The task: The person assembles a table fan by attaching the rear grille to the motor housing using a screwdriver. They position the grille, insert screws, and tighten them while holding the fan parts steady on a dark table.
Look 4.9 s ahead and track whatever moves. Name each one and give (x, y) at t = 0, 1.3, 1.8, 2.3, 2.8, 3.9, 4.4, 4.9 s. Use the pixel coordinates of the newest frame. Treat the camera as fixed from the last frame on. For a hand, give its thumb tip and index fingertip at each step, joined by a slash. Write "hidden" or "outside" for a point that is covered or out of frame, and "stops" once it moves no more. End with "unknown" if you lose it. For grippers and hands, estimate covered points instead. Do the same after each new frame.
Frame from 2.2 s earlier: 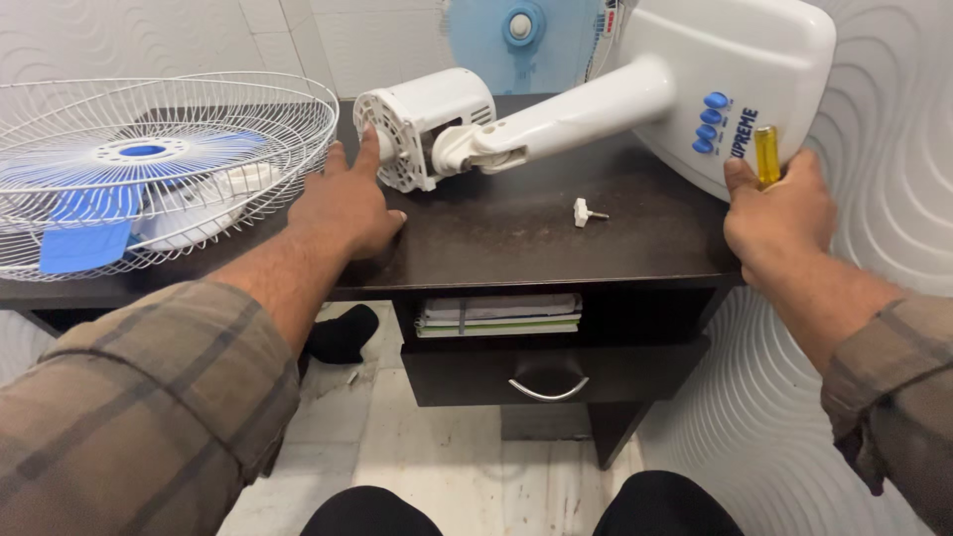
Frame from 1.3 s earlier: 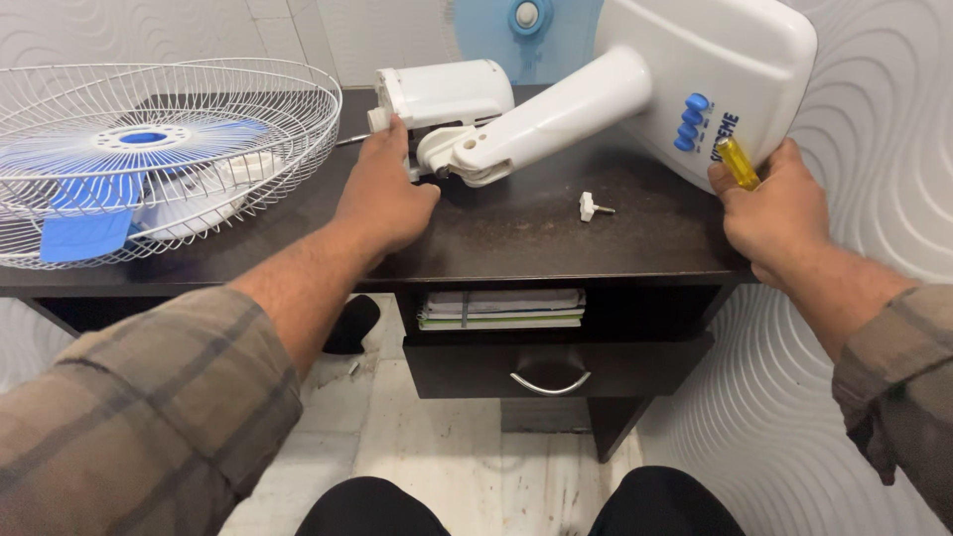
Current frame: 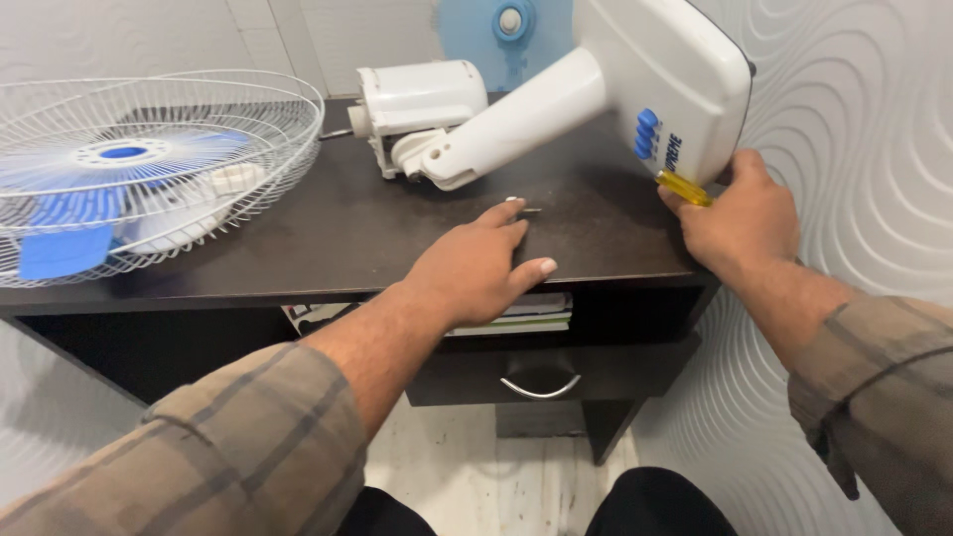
white table fan body with black-bottomed base: (573, 89) (560, 101) (560, 101) (560, 101) (560, 101) (549, 115) (549, 117) (552, 109)
yellow-handled screwdriver: (686, 189) (513, 252) (444, 262) (450, 247) (468, 257) (650, 156) (683, 154) (663, 150)
small screw with white knob: (523, 207) (311, 233) (297, 234) (291, 220) (282, 234) stops
left hand: (546, 266)/(517, 229) (359, 286)/(334, 236) (364, 300)/(340, 243) (359, 287)/(342, 234) (387, 338)/(346, 249) (432, 300)/(422, 246) (308, 199)/(260, 148) (237, 226)/(176, 166)
right hand: (665, 190)/(724, 171) (523, 260)/(532, 250) (462, 263)/(459, 249) (455, 258)/(468, 251) (471, 270)/(473, 249) (606, 160)/(668, 142) (618, 147)/(666, 144) (626, 160)/(682, 148)

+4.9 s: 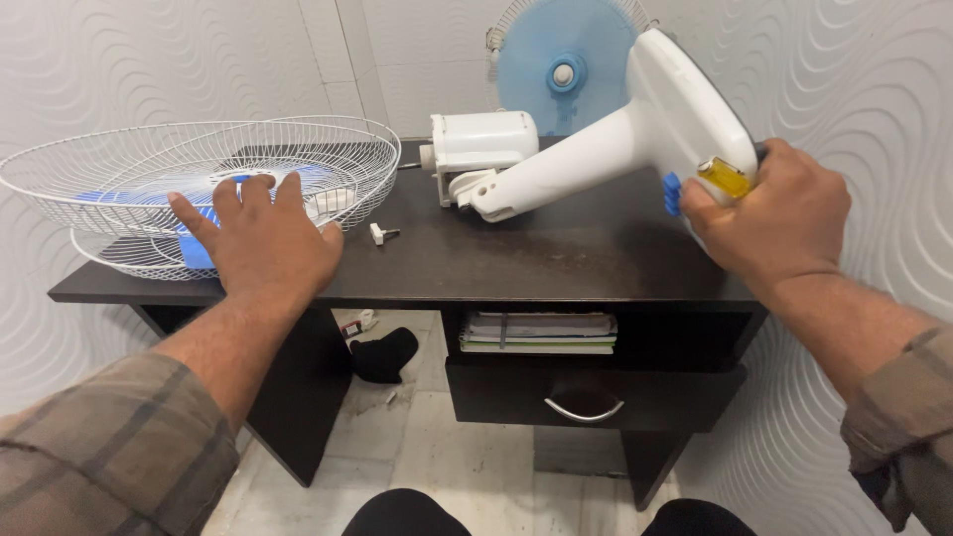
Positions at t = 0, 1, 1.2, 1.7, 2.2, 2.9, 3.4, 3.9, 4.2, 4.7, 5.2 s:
white table fan body with black-bottomed base: (618, 140) (658, 146) (662, 148) (640, 162) (641, 183) (634, 181) (633, 200) (631, 218) (630, 217) (605, 229) (517, 250)
yellow-handled screwdriver: (727, 179) (823, 186) (887, 135) (814, 130) (751, 126) (725, 56) (728, 82) (728, 94) (745, 99) (717, 122) (618, 133)
left hand: (328, 234)/(285, 181) (365, 232)/(326, 170) (414, 238)/(399, 187) (543, 310)/(532, 224) (654, 314)/(662, 173) (677, 344)/(714, 223) (669, 293)/(660, 185) (626, 294)/(628, 198) (618, 298)/(624, 200) (545, 253)/(525, 141) (445, 270)/(444, 224)
right hand: (689, 187)/(746, 177) (742, 201)/(805, 197) (853, 129)/(813, 166) (735, 192)/(717, 198) (697, 159)/(713, 170) (682, 69)/(668, 91) (696, 70)/(670, 110) (693, 91)/(662, 123) (712, 102)/(677, 123) (676, 125)/(654, 143) (577, 168)/(574, 172)

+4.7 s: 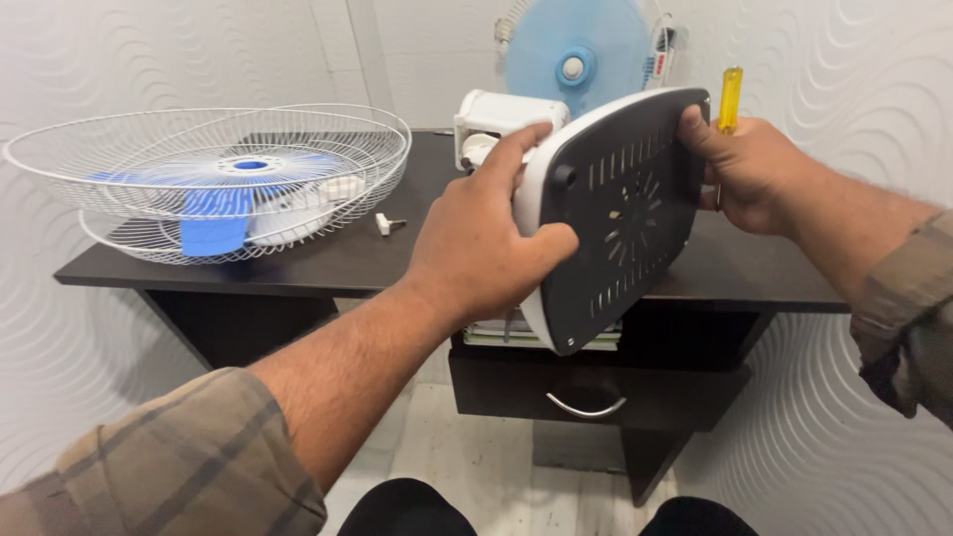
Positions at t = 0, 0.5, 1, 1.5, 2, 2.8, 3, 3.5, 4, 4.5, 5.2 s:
white table fan body with black-bottomed base: (614, 213) (524, 232) (484, 243) (459, 255) (440, 255) (452, 260) (467, 253) (523, 235) (522, 187) (534, 172) (542, 149)
yellow-handled screwdriver: (730, 107) (629, 115) (577, 117) (551, 133) (549, 135) (540, 138) hidden hidden hidden (675, 150) (680, 142)
left hand: (557, 232)/(539, 117) (454, 247)/(453, 202) (416, 250)/(418, 211) (440, 262)/(399, 220) (416, 261)/(391, 210) (418, 274)/(392, 225) (434, 264)/(414, 214) (499, 237)/(485, 181) (501, 171)/(483, 118) (519, 142)/(511, 78) (508, 145)/(501, 32)
right hand: (689, 109)/(664, 129) (588, 149)/(583, 156) (529, 168)/(546, 175) (516, 167)/(517, 172) (549, 152)/(555, 140) (537, 186)/(513, 127) (547, 188)/(536, 128) (630, 187)/(621, 142) (645, 180)/(639, 130) (681, 169)/(670, 120) (697, 167)/(677, 107)

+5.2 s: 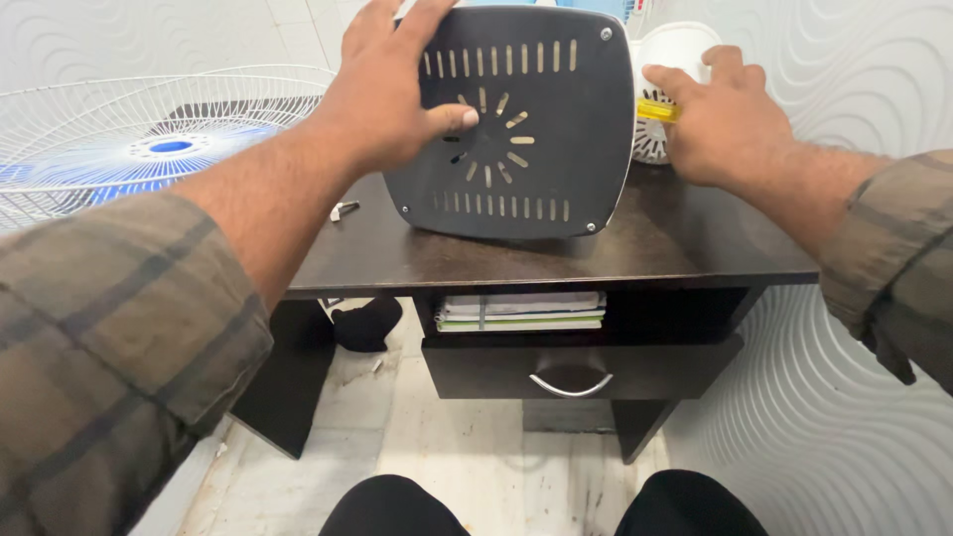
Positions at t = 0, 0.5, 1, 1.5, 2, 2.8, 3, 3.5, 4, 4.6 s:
white table fan body with black-bottomed base: (506, 127) (513, 122) (519, 124) (535, 113) (542, 109) (588, 105) (591, 98) (581, 94) stops
yellow-handled screwdriver: (658, 112) (720, 87) (650, 190) (652, 177) (656, 164) (713, 155) (708, 149) (688, 152) (681, 161) (688, 162)
left hand: (467, 124)/outside (444, 221)/(381, 131) (438, 236)/(394, 157) (448, 210)/(414, 145) (460, 214)/(414, 138) (490, 221)/(456, 138) (492, 222)/(461, 141) (489, 235)/(473, 166) (493, 249)/(484, 194) (488, 237)/(480, 188)
right hand: (677, 138)/(654, 72) (700, 82)/(712, 74) (608, 193)/(625, 210) (616, 180)/(632, 200) (621, 174)/(636, 194) (661, 170)/(663, 163) (659, 166)/(662, 157) (638, 167)/(651, 168) (635, 175)/(651, 183) (644, 163)/(656, 173)

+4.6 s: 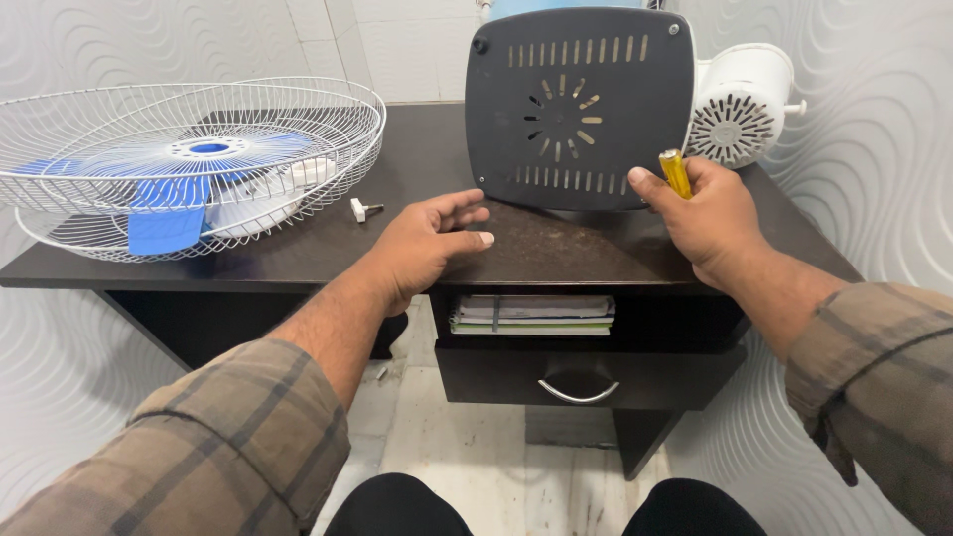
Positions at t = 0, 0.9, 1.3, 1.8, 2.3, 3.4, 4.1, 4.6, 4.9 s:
yellow-handled screwdriver: (676, 176) (641, 134) (581, 169) (520, 205) (567, 224) (575, 229) stops
left hand: (485, 242)/(478, 195) (484, 165)/(488, 172) (570, 210)/(574, 246) (502, 238)/(518, 214) (538, 250)/(545, 236) (555, 246)/(555, 250) (546, 239)/(547, 260) (552, 243)/(548, 261) (555, 231)/(543, 243)
right hand: (635, 176)/(646, 185) (623, 133)/(670, 91) (559, 229)/(577, 170) (667, 202)/(677, 175) (648, 186)/(632, 178) (642, 183)/(630, 189) stops

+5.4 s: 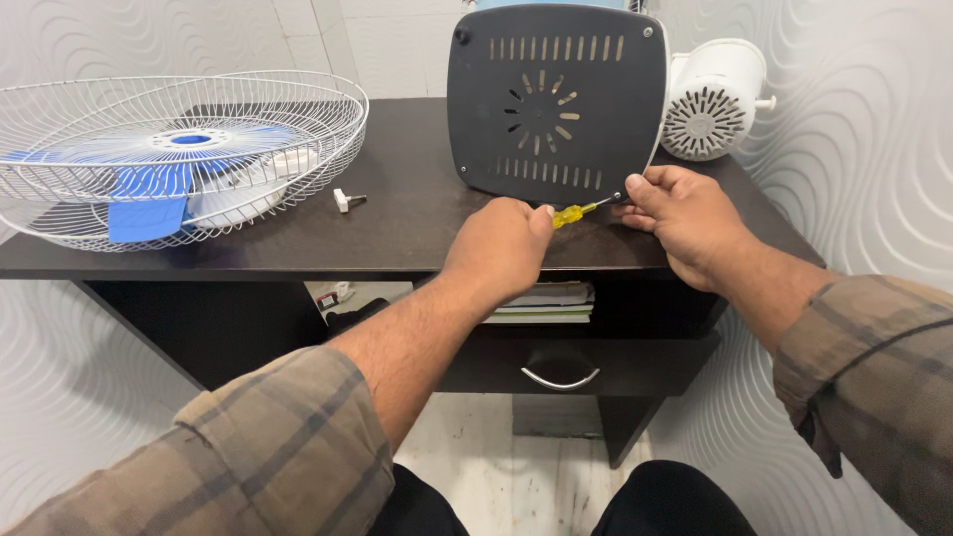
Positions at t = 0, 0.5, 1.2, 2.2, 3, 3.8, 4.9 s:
left hand: (548, 207)/(535, 243) (554, 216)/(531, 221) (555, 208)/(540, 239) (548, 219)/(524, 236) (561, 237)/(530, 237) (555, 227)/(532, 251) (559, 236)/(531, 235)
right hand: (630, 179)/(617, 184) (632, 179)/(621, 185) (633, 184)/(623, 187) (625, 186)/(623, 185) (618, 198)/(619, 185) stops

